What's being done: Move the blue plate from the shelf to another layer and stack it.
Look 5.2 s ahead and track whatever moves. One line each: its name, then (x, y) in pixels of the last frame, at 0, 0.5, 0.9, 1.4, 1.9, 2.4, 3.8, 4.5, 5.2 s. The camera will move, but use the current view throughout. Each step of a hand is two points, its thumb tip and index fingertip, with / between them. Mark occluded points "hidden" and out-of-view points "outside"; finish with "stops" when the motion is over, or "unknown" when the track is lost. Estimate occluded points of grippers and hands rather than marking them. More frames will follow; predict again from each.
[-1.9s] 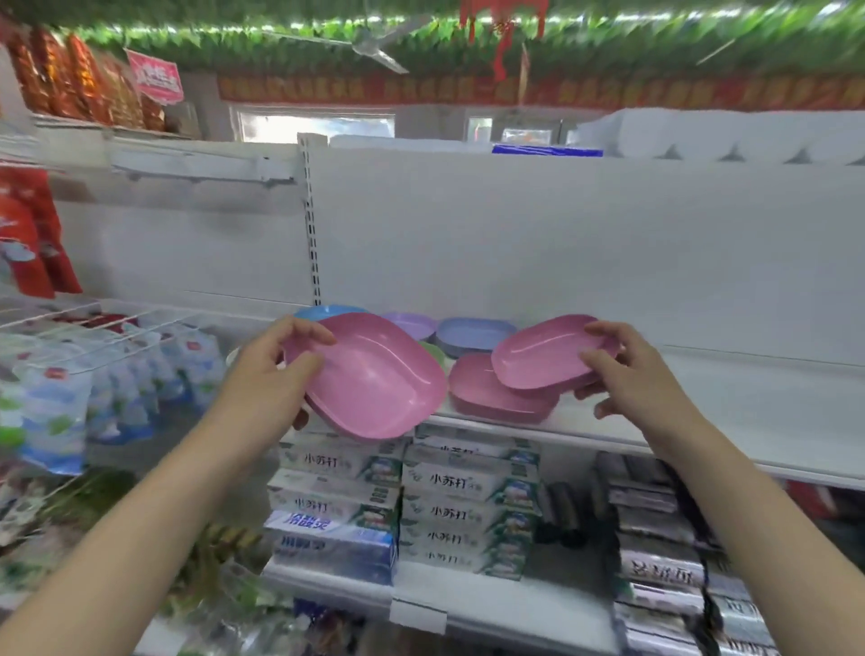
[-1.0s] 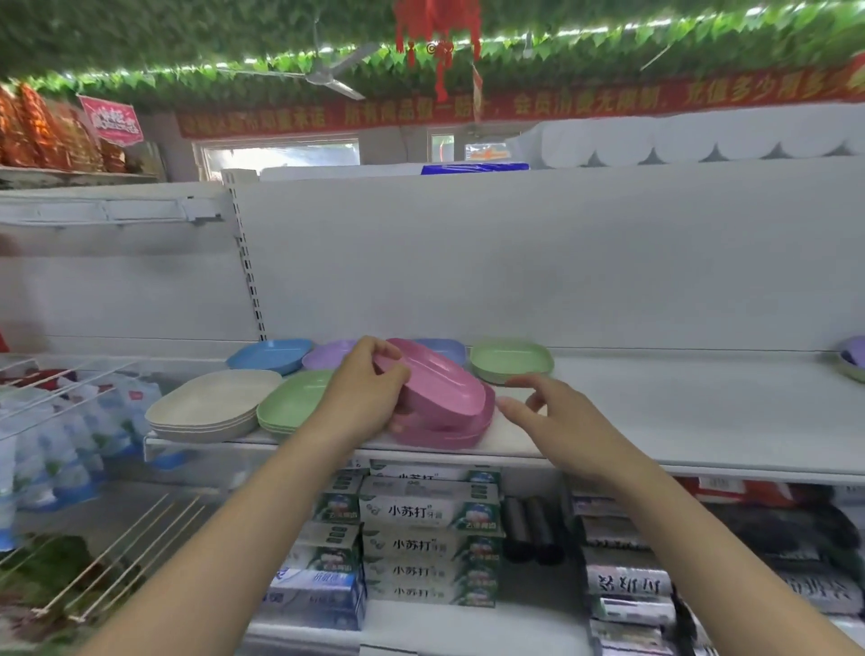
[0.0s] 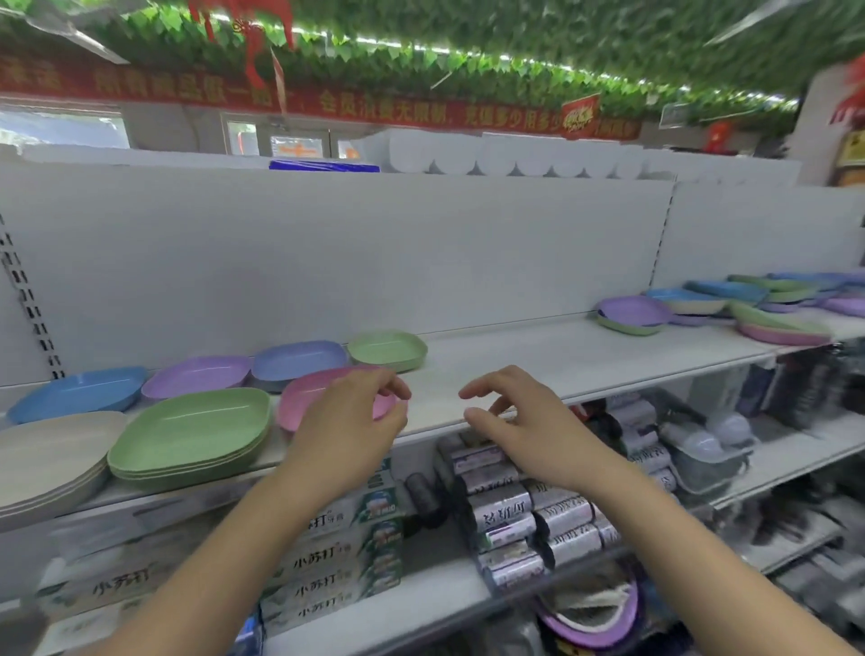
small green plate: (777, 321) (777, 321) (777, 321) (777, 321) (769, 309) (806, 293) (795, 345) (600, 497) (327, 323)
small green plate: (761, 281) (761, 281) (761, 281) (761, 281) (761, 281) (762, 282) (770, 314) (576, 401) (434, 314)
left hand: (401, 396)/(411, 393) (822, 435)/(821, 431) outside (797, 316)/(785, 307) (745, 294)/(764, 297) (779, 276)/(802, 280) (785, 359)/(791, 343) (587, 528)/(600, 501) (311, 334)/(310, 318)
right hand: (468, 409)/(459, 395) outside outside outside (851, 295)/(844, 296) (782, 289)/(776, 294) (782, 312)/(787, 310) (589, 397)/(585, 389) (446, 313)/(442, 306)

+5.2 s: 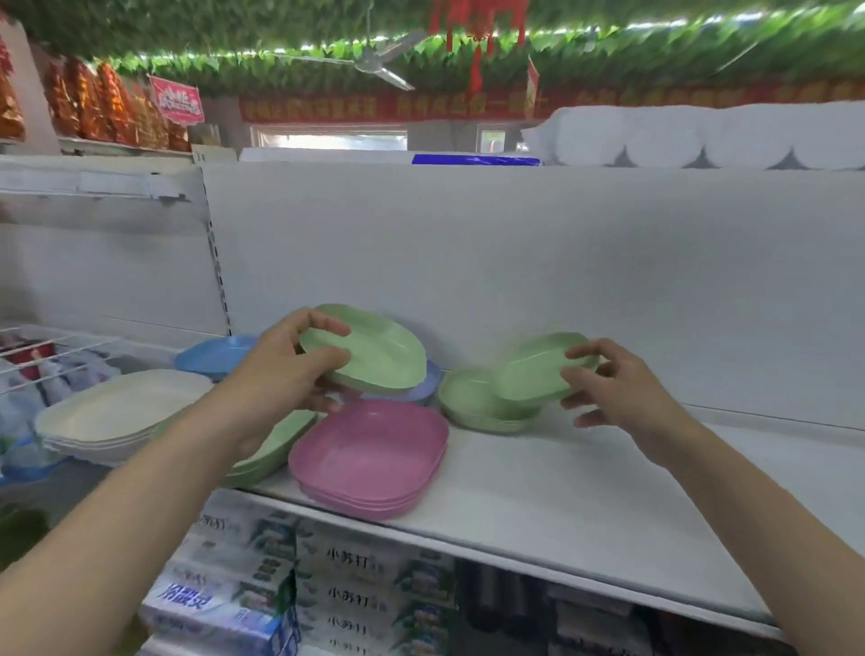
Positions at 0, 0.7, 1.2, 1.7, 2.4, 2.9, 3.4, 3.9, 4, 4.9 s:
small green plate: (365, 349) (463, 369) (481, 382) (504, 392) stops
small green plate: (543, 368) (497, 406) (497, 406) hidden hidden hidden hidden hidden hidden hidden
left hand: (345, 358)/(351, 338) (441, 357)/(448, 342) (454, 359)/(454, 337) (520, 374)/(531, 367) outside outside outside outside outside outside
right hand: (565, 371)/(565, 358) (526, 389)/(552, 376) (552, 382)/(560, 376) (568, 393)/(570, 389) outside unknown

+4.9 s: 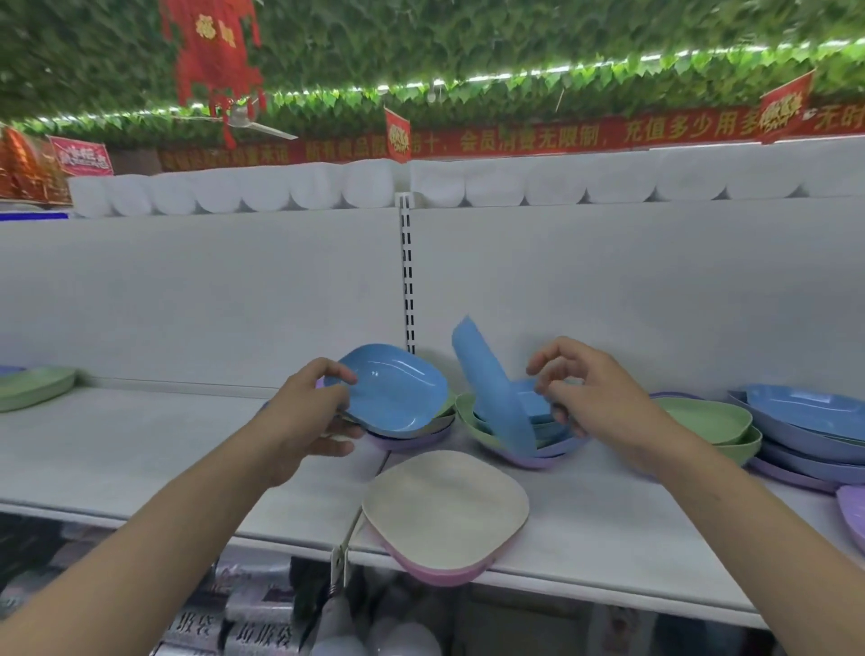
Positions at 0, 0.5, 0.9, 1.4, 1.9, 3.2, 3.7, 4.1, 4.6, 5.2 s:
blue plate: (388, 388) (372, 396) (355, 396) (313, 395) (106, 455) outside outside outside outside outside
blue plate: (492, 385) (431, 502) (443, 504) (440, 425) (217, 431) outside outside outside outside outside
left hand: (337, 403)/(355, 388) (342, 415)/(365, 398) (323, 417)/(345, 397) (272, 420)/(299, 401) (45, 488)/(81, 461) outside outside outside outside outside
right hand: (551, 391)/(534, 379) (435, 465)/(434, 436) (451, 453)/(451, 436) (495, 383)/(473, 367) (298, 425)/(278, 408) outside outside outside outside outside

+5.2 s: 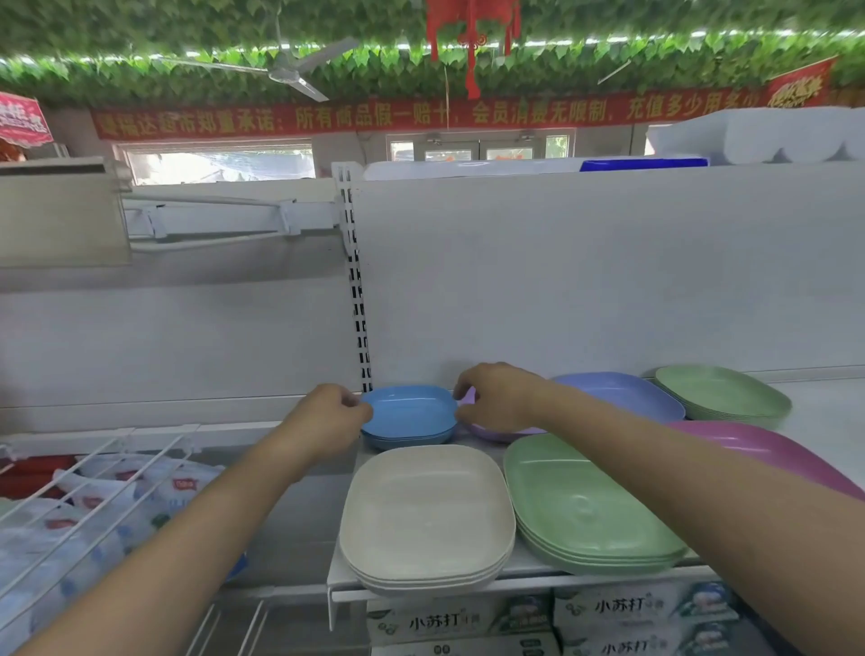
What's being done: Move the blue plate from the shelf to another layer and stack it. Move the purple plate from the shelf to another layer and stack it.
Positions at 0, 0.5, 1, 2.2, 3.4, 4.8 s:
blue plate: (408, 410) (389, 410) stops
left hand: (364, 408)/(362, 414) (577, 391)/(596, 389) outside outside outside outside
right hand: (461, 408)/(456, 396) (653, 416)/(630, 413) outside outside outside outside

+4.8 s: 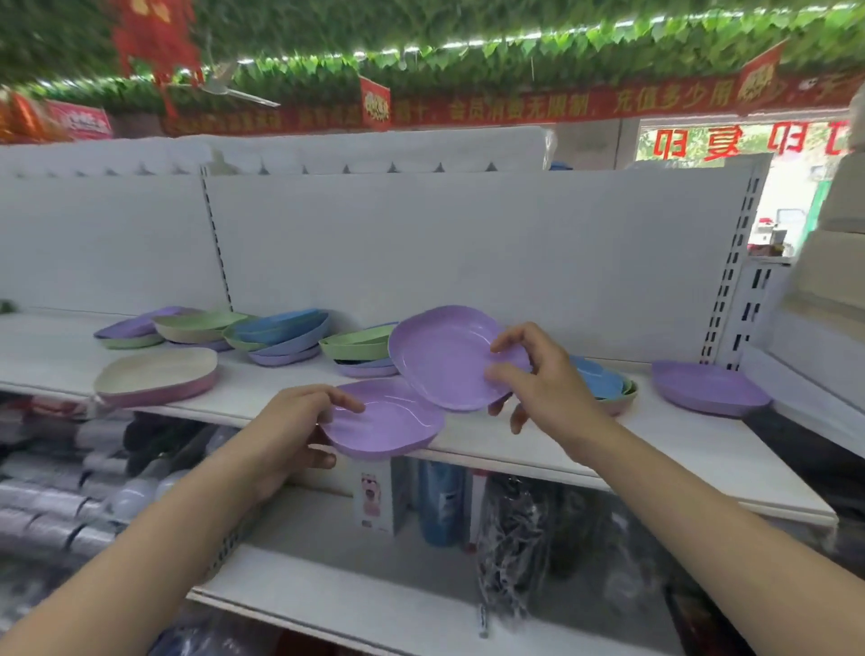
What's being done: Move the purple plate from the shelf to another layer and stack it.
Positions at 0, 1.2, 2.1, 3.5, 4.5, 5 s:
purple plate: (381, 417) outside outside outside outside outside
purple plate: (457, 357) outside outside outside outside outside
left hand: (323, 423)/(360, 416) outside outside outside outside outside
right hand: (491, 365)/(494, 352) outside outside outside outside outside

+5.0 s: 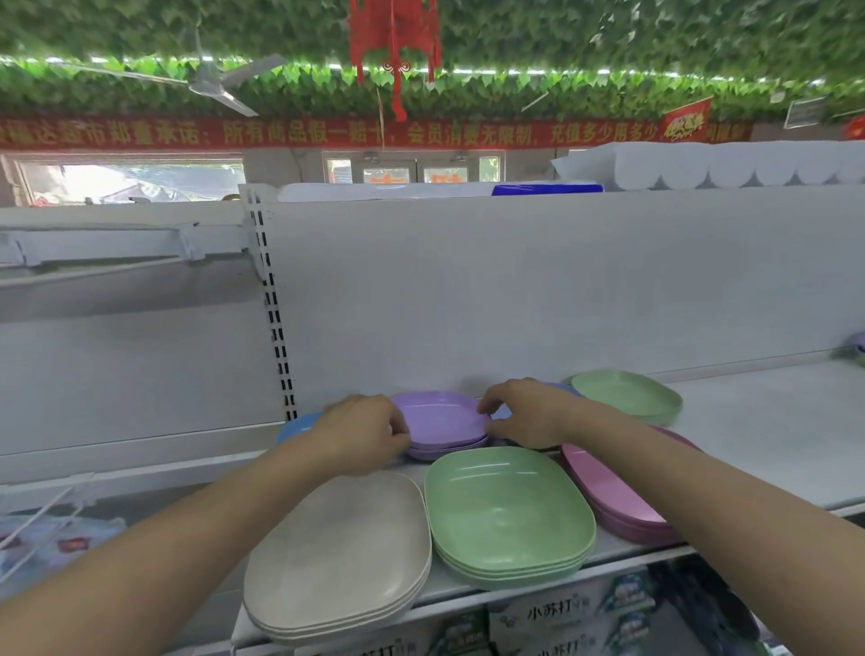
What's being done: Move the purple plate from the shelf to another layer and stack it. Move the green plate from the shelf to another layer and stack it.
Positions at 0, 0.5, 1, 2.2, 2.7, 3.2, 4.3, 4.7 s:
purple plate: (438, 418) (443, 422) (479, 418) hidden hidden hidden hidden hidden
left hand: (400, 432)/(399, 440) (419, 435)/(412, 415) (498, 407)/(500, 396) outside outside outside outside outside
right hand: (486, 416)/(479, 405) (484, 413)/(473, 402) (544, 411)/(528, 401) outside outside outside outside outside

